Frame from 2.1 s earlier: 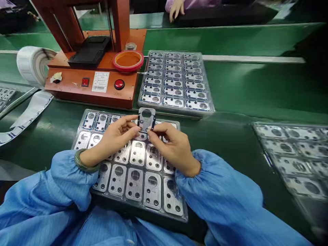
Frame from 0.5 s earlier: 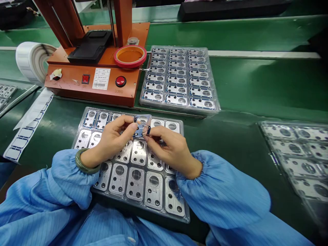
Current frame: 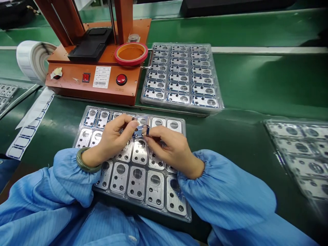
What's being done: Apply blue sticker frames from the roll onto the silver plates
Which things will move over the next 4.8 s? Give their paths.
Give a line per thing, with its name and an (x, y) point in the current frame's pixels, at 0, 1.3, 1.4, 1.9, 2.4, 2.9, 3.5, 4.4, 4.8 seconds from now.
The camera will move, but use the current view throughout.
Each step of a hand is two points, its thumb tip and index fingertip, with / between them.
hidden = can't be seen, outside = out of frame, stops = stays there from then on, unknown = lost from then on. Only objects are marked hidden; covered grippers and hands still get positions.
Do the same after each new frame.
silver plate with blue sticker frame: (140, 128) (138, 132) (138, 132) (140, 132) (143, 137) (146, 142) (140, 144) (140, 129) (140, 127)
left hand: (136, 123)/(134, 130) (134, 120)/(136, 130) (134, 120)/(135, 130) (132, 121)/(138, 130) (135, 126)/(139, 135) (139, 132)/(140, 143) (143, 136)/(141, 139) (135, 121)/(139, 124) (133, 119)/(137, 123)
right hand: (146, 137)/(146, 138) (160, 131)/(157, 115) (153, 135)/(148, 129) (146, 140)/(149, 146) (147, 135)/(152, 143) (150, 132)/(154, 143) (143, 142)/(154, 150) (147, 133)/(150, 140) (146, 139)/(147, 142)

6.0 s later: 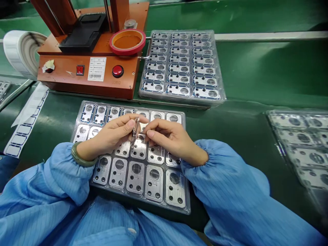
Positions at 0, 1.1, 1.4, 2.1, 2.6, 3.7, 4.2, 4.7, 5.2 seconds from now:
silver plate with blue sticker frame: (136, 128) (146, 122) (148, 119) (151, 113) (139, 110) stops
white backing strip of blue stickers: (28, 118) (28, 118) (28, 118) (28, 118) (28, 118) (41, 112) stops
left hand: (136, 121)/(146, 121) (135, 118)/(135, 113) (129, 112)/(132, 110) (114, 103)/(119, 102) (36, 121)/(42, 118) (30, 136)/(23, 138) (25, 136)/(14, 140) (26, 137)/(19, 139) (20, 139)/(19, 138)
right hand: (145, 132)/(146, 136) (147, 122)/(151, 129) (147, 117)/(158, 124) (142, 118)/(148, 112) (146, 116)/(150, 115) (146, 117)/(150, 116) stops

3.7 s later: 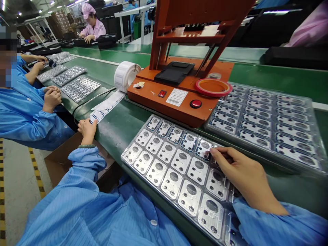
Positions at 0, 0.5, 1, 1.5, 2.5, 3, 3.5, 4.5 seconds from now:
blue sticker frame: hidden hidden hidden (90, 122) (204, 160) (233, 164) (242, 166) (230, 163)
white backing strip of blue stickers: (107, 107) (105, 107) (105, 107) (106, 107) (100, 103) stops
left hand: (96, 121)/(91, 120) (94, 119)/(86, 119) (93, 120)/(87, 119) (92, 120)/(91, 119) (205, 160)/(203, 149) (221, 158)/(213, 149) (240, 163)/(221, 162) (220, 160)/(216, 164)
right hand: (212, 151)/(212, 152) (213, 151)/(211, 152) (213, 152)/(210, 152) (212, 152)/(210, 153) (210, 169)/(205, 170) (254, 175)/(252, 180) (255, 175)/(250, 180) (240, 172)/(238, 180)

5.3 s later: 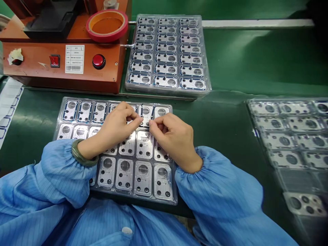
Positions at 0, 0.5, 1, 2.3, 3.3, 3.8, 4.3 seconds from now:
silver plate: (146, 115) (146, 115) (146, 115) (146, 115) (146, 115) (145, 113) (163, 104)
blue sticker frame: (146, 115) (146, 116) (146, 116) (146, 117) (146, 116) (145, 113) (162, 106)
left hand: (140, 119)/(138, 123) (139, 118)/(137, 123) (138, 119)/(137, 122) (139, 122)/(138, 121) (139, 124)/(137, 121) (139, 122)/(137, 118) (141, 124)/(151, 110)
right hand: (154, 121)/(155, 129) (152, 121)/(153, 130) (152, 122)/(153, 130) (153, 124)/(153, 129) (148, 125)/(153, 129) (149, 124)/(151, 126) (160, 121)/(164, 125)

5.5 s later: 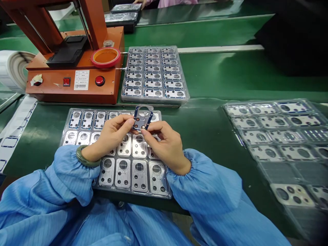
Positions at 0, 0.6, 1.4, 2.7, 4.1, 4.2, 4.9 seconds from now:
silver plate: (142, 118) (137, 124) (131, 127) (130, 123) stops
blue sticker frame: (142, 118) (137, 124) (131, 127) (130, 123) stops
left hand: (137, 120)/(136, 123) (131, 119)/(134, 121) (126, 117)/(129, 123) (122, 113)/(127, 118) (120, 111)/(126, 115) (121, 111)/(126, 115) (124, 110)/(127, 116)
right hand: (144, 130)/(146, 132) (140, 134)/(142, 137) (137, 138)/(139, 139) (142, 135)/(141, 130) (145, 132)/(146, 129) (144, 131)/(145, 129) (137, 138)/(137, 135)

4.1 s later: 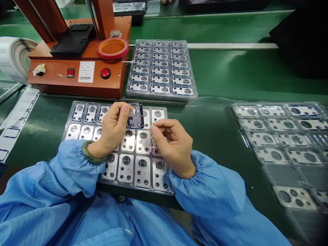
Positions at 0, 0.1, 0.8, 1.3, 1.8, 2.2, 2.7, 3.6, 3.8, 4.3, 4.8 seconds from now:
silver plate: (135, 115) (135, 116) (136, 117) (137, 118) (140, 122) (143, 127) (144, 137) (137, 127) (136, 127) (140, 127) (140, 128)
blue sticker frame: (135, 115) (135, 116) (136, 117) (137, 118) (140, 122) (143, 127) (144, 137) (137, 127) (136, 127) (140, 127) (140, 128)
left hand: (127, 105)/(132, 110) (128, 106)/(132, 111) (131, 105)/(133, 112) (131, 105)/(134, 112) (135, 111)/(138, 116) (139, 116)/(140, 123) (141, 123)/(139, 132) (144, 124)/(141, 125) (142, 123)/(139, 123) (144, 124)/(137, 122) (147, 128)/(138, 125)
right hand: (152, 128)/(153, 126) (151, 127)/(151, 125) (143, 134)/(143, 131) (142, 135)/(143, 132) (144, 132)/(145, 136) (146, 131)/(149, 138) (151, 128)/(149, 137) (142, 134)/(143, 135) (146, 133)/(149, 129) (151, 129)/(155, 124) (152, 129)/(155, 124)

